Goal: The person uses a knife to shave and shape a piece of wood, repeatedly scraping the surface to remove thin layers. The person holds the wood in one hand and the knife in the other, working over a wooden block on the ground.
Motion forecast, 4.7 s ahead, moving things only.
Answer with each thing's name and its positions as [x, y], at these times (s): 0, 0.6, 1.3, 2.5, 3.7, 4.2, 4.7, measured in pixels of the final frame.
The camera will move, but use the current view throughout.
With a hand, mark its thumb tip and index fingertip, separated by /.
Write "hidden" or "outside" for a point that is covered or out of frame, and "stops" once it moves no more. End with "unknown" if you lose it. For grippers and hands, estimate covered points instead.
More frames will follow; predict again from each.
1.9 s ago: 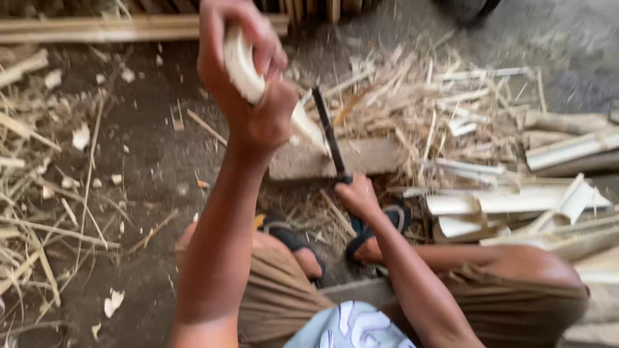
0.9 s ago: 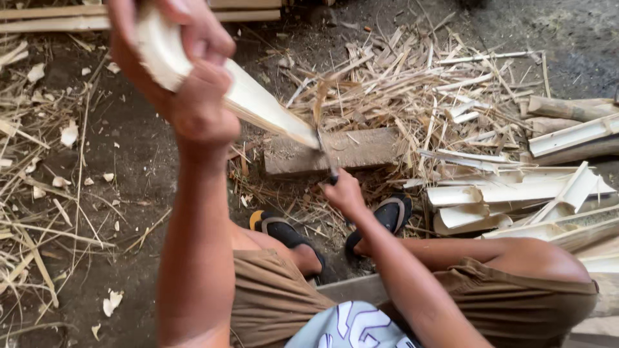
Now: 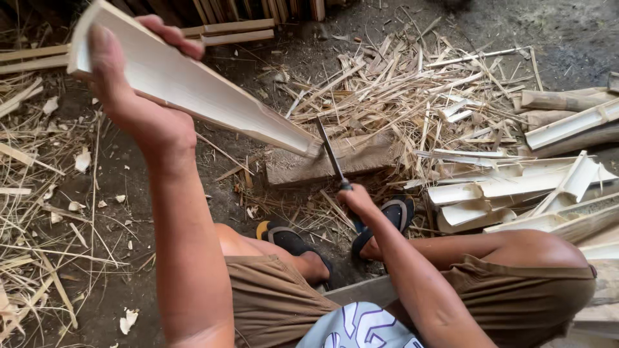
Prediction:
long dark-bladed knife: [334, 161] [290, 128] [319, 148] [325, 161] [320, 164] [329, 152] [338, 155]
split bamboo slat: [198, 92] [215, 109] [202, 109] [190, 113] [215, 114] [197, 104] [193, 106]
left hand: [102, 42]/[142, 26] [139, 81]/[203, 82] [109, 77]/[177, 79] [69, 83]/[145, 87] [99, 80]/[169, 77] [63, 68]/[134, 64] [36, 70]/[118, 77]
right hand: [334, 194]/[338, 196] [319, 182]/[324, 202] [332, 171]/[334, 184] [335, 189]/[343, 198] [321, 173]/[321, 183] [331, 173]/[330, 189] [341, 173]/[344, 182]

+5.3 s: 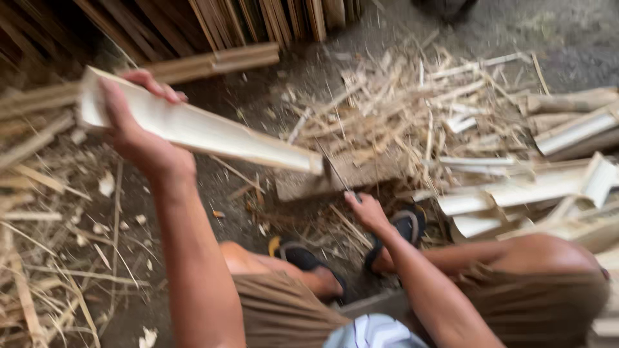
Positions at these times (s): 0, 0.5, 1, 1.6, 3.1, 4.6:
long dark-bladed knife: [339, 175] [287, 169] [313, 160] [326, 173] [303, 151] [315, 169]
split bamboo slat: [198, 130] [216, 133] [197, 127] [222, 124] [210, 103] [197, 109]
left hand: [112, 81]/[138, 71] [178, 106]/[162, 95] [149, 100]/[134, 92] [212, 97]/[178, 78] [184, 80]/[110, 67] [234, 112]/[224, 93]
right hand: [343, 189]/[352, 200] [303, 203]/[306, 210] [323, 186]/[328, 202] [335, 195]/[340, 204] [324, 192]/[327, 198] [327, 204]/[333, 195]

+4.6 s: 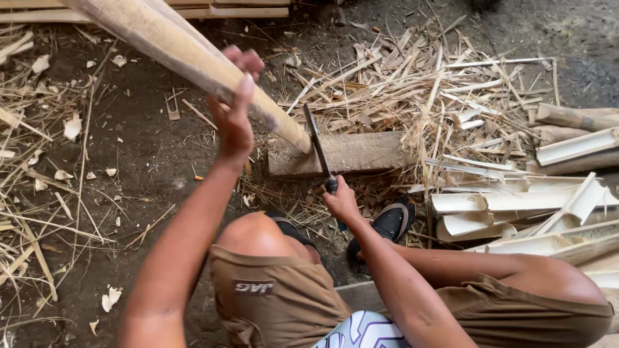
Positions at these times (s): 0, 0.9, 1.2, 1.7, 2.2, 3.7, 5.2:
long dark-bladed knife: [319, 153] [311, 124] [377, 91] [403, 76] [353, 87] [321, 133] [365, 150]
split bamboo slat: [208, 70] [172, 118] [173, 126] [174, 114] [177, 104] [184, 110] [256, 160]
left hand: [253, 81]/[243, 54] [254, 117]/[241, 106] [254, 120]/[232, 110] [262, 117]/[244, 106] [261, 117]/[249, 106] [269, 116]/[260, 110] [263, 170]/[258, 152]
right hand: [327, 192]/[334, 183] [320, 177]/[327, 173] [332, 158]/[336, 160] [342, 153]/[346, 154] [337, 158]/[344, 158] [332, 183]/[337, 180] [356, 196]/[362, 194]

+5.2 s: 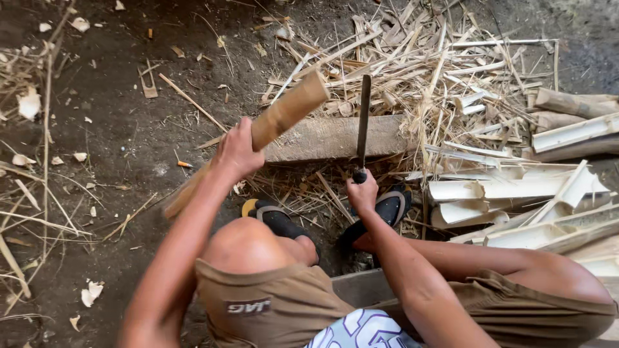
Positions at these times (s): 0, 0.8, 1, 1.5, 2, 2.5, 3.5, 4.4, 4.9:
long dark-bladed knife: [363, 130] [354, 111] [333, 145] [313, 151] [273, 139] [331, 139] [276, 133] [312, 134] [282, 118]
split bamboo slat: [247, 140] [297, 102] [277, 150] [293, 177] [313, 185] [285, 155] [250, 135] [284, 136] [262, 123]
left hand: [255, 151]/[249, 131] [326, 97]/[316, 66] [262, 116]/[225, 73] [276, 179]/[228, 157] [298, 190]/[254, 159] [268, 160]/[230, 126] [224, 117]/[171, 61] [259, 136]/[222, 93] [237, 117]/[186, 63]
right hand: [351, 178]/[357, 176] [357, 181]/[365, 171] [354, 212]/[358, 197] [337, 252]/[339, 233] [347, 238]/[349, 216] [341, 202]/[347, 184] [315, 189]/[321, 176] [328, 200]/[329, 177] [321, 199]/[321, 178]

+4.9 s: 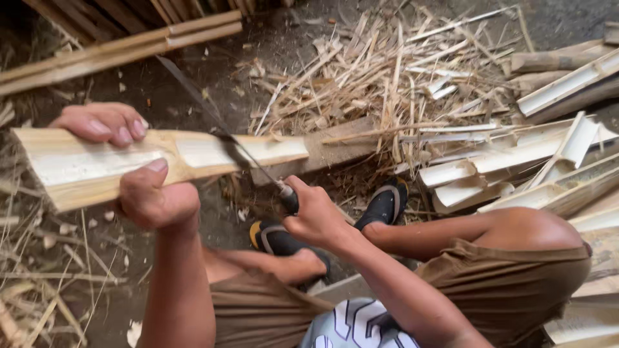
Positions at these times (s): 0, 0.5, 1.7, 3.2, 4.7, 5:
long dark-bladed knife: [242, 150] [241, 143] [287, 151] [362, 142] [303, 149] [304, 165]
split bamboo slat: [174, 157] [170, 151] [165, 156] [166, 157] [138, 133] [154, 141]
left hand: [154, 157]/[103, 131] [137, 163]/[91, 140] [136, 159]/[84, 130] [132, 157]/[103, 112] [54, 107]/[99, 116] [84, 120]/[135, 130]
right hand: [292, 210]/[289, 191] [298, 210]/[297, 191] [301, 205]/[305, 192] [348, 180]/[351, 184] [317, 177]/[323, 187] [313, 184]/[315, 188]

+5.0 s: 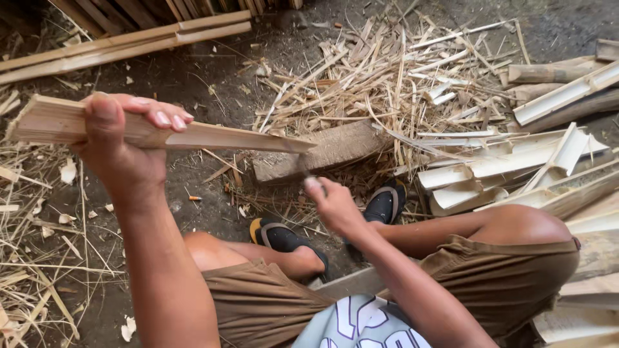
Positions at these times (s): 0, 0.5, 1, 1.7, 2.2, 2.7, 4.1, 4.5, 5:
long dark-bladed knife: [302, 162] [316, 154] [275, 147] [309, 151] [268, 155] [276, 152] [305, 156] [352, 151] [302, 125]
split bamboo slat: [164, 133] [143, 130] [186, 117] [159, 102] [155, 110] [143, 109] [169, 91] [187, 106] [160, 161]
left hand: [103, 110]/[146, 123] [53, 94]/[97, 105] [199, 112]/[141, 80] [156, 84]/[111, 70] [152, 97]/[58, 87] [118, 82]/[33, 80] [192, 81]/[178, 73] [209, 98]/[212, 92] [206, 144]/[209, 143]
right hand: [311, 180]/[313, 185] [331, 172]/[334, 194] [310, 193]/[316, 209] [322, 176]/[326, 187] [294, 196]/[299, 204] [306, 188]/[313, 198] [320, 183]/[325, 199] [343, 182]/[348, 191] [310, 179]/[315, 172]

